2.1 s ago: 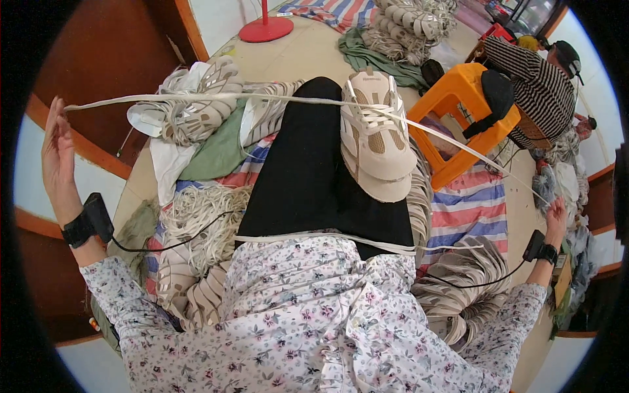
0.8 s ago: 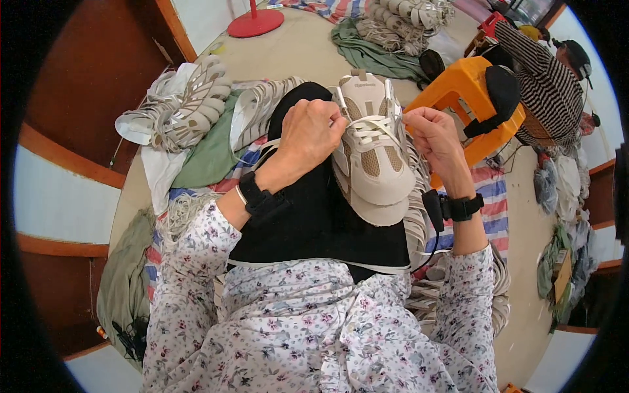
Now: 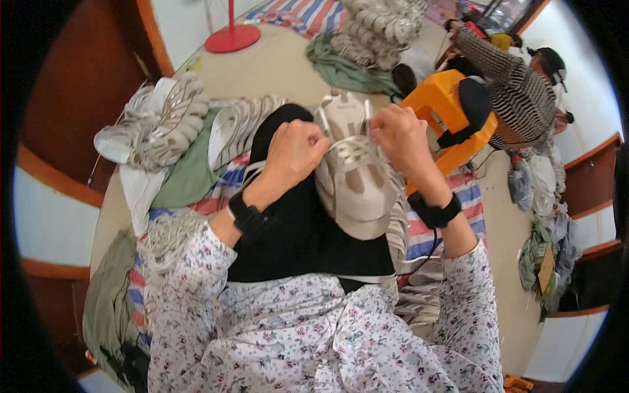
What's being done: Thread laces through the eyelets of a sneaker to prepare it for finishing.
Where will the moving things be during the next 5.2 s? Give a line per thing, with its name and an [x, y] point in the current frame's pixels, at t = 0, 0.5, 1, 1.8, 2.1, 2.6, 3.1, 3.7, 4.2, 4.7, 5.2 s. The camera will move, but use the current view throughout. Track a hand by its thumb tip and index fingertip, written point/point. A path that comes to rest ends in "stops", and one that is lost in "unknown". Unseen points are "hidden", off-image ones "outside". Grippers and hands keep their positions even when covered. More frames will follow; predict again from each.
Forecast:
white flat shoelace: [351, 149] [341, 145] [344, 147] [339, 162] [338, 160] [339, 158] [361, 149] [353, 142] [353, 138] [352, 138] [360, 139]
left hand: [324, 142]/[317, 148] [322, 135]/[315, 145] [323, 136]/[315, 144] [318, 140]/[316, 148] [318, 142]/[311, 146] [324, 128]/[315, 138] [391, 119]/[393, 127] [195, 70]/[203, 70] [190, 87]/[199, 86] [129, 101]/[133, 98] [349, 145]/[341, 135]
right hand: [378, 131]/[378, 127] [358, 121]/[358, 120] [356, 119]/[356, 111] [337, 140]/[333, 137] [333, 138]/[333, 135] [343, 131]/[344, 127] [420, 75]/[421, 76] [380, 157]/[382, 149] [381, 138]/[381, 137] [382, 132]/[379, 125] [378, 129]/[379, 127]

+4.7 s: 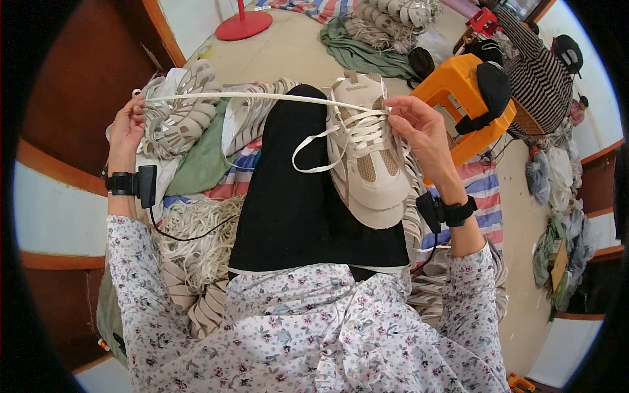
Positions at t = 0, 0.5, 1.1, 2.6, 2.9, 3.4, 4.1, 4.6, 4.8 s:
beige sneaker upper: [367, 145] [369, 145] [366, 148] [365, 150] [363, 146] [363, 149] [354, 150] stops
left hand: [135, 97]/[140, 93] [357, 132]/[349, 122] [343, 124]/[333, 131] [348, 102]/[348, 99] [316, 98]/[319, 98] [364, 96]/[355, 78] [329, 84]/[329, 69] [329, 112]/[319, 112] [326, 114]/[315, 126]
right hand: [392, 119]/[389, 111] [388, 115]/[390, 112] [436, 88]/[434, 84] [390, 119]/[393, 118] [393, 114]/[392, 109] [386, 85]/[379, 86] [378, 114]/[376, 103] [386, 112]/[384, 109] [396, 107]/[394, 107]

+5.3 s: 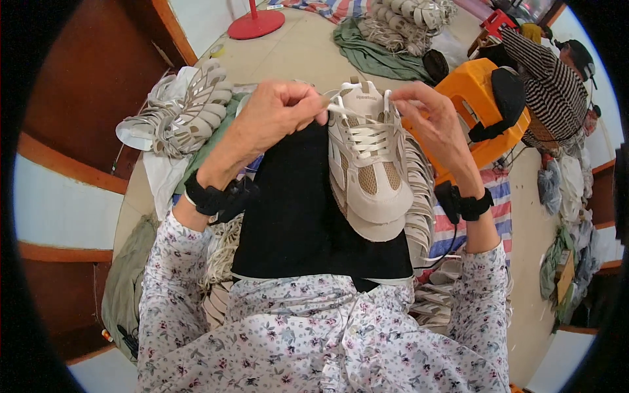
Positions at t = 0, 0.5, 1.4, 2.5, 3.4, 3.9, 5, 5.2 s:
white flat shoelace: [367, 134] [386, 130] [364, 133] [368, 129] [348, 124] [376, 137] [367, 128] [366, 128]
left hand: [327, 102]/[319, 125] [371, 127]/[367, 118] [145, 31]/[153, 21] [134, 139]/[134, 132] [257, 134]/[267, 139] [337, 123]/[347, 135] [252, 137]/[261, 142] [256, 139]/[264, 144]
right hand: [398, 103]/[393, 99] [533, 124]/[522, 107] [562, 200]/[561, 192] [384, 116]/[384, 115] [370, 123]/[360, 114] [266, 342]/[252, 330] [407, 132]/[404, 125] [399, 139]/[396, 131]

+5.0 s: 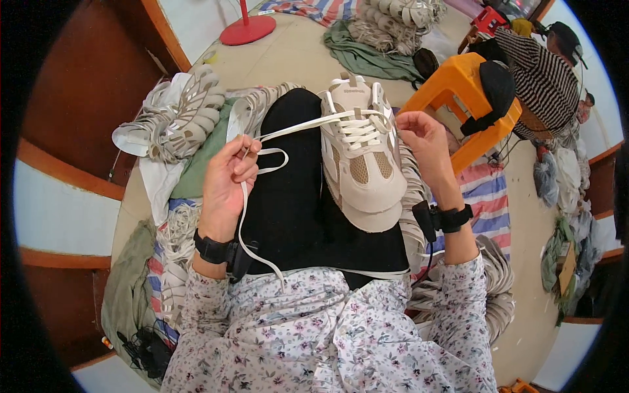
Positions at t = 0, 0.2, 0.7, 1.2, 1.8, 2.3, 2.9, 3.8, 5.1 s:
white flat shoelace: [352, 125] [351, 125] [349, 125] [349, 125] [340, 126] [356, 135] [358, 133] [363, 132] [355, 137]
left hand: [238, 138]/[246, 143] [241, 140]/[250, 145] [245, 141]/[251, 149] [224, 143]/[232, 148] [133, 193]/[150, 199] [324, 120]/[329, 123] [336, 115]/[329, 115] [350, 108]/[339, 108] [339, 120]/[337, 123]
right hand: [394, 127]/[390, 120] [385, 134]/[382, 126] [371, 117]/[366, 105] [377, 117]/[379, 122] [371, 109]/[373, 102] [343, 196]/[359, 197] [342, 198]/[357, 201] [339, 195]/[354, 200] [367, 115]/[363, 109]

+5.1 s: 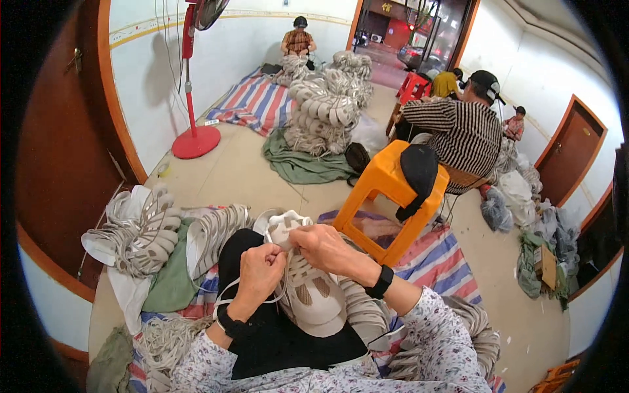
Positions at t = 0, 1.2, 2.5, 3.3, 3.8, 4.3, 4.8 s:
white flat shoelace: [297, 263] [303, 260] [303, 256] [300, 259] [299, 248] [300, 256] [302, 257]
left hand: [281, 252]/[280, 254] [288, 248]/[283, 247] [289, 243]/[286, 241] [289, 248]/[287, 246] [256, 245]/[270, 247] [285, 275]/[283, 266] [283, 250]/[278, 248]
right hand: [303, 243]/[299, 239] [306, 244]/[303, 241] [318, 233]/[316, 231] [304, 241]/[307, 247] [395, 198]/[396, 199] [317, 237]/[310, 231] [317, 235]/[316, 233]

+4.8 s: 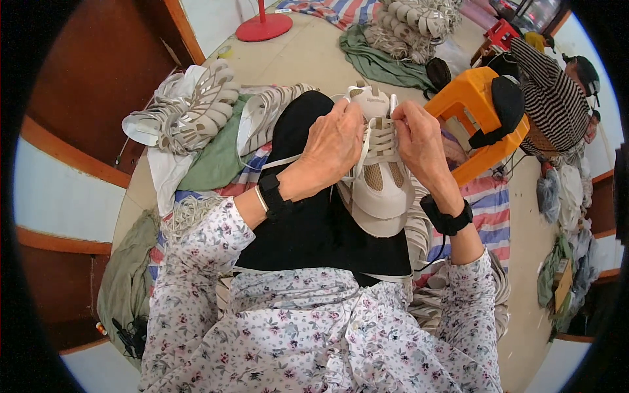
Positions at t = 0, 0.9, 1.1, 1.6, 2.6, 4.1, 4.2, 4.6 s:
left hand: [358, 126]/[354, 123] [223, 53]/[231, 52] [299, 89]/[301, 80] [366, 127]/[364, 122] [366, 113]/[356, 104] [300, 117]/[299, 130] [278, 114]/[281, 124] [111, 138]/[120, 123]
right hand: [401, 120]/[401, 117] [487, 156]/[484, 154] [477, 157]/[476, 154] [397, 125]/[397, 118] [402, 120]/[404, 114] [445, 112]/[442, 109] [451, 115]/[449, 112] [510, 176]/[511, 177]

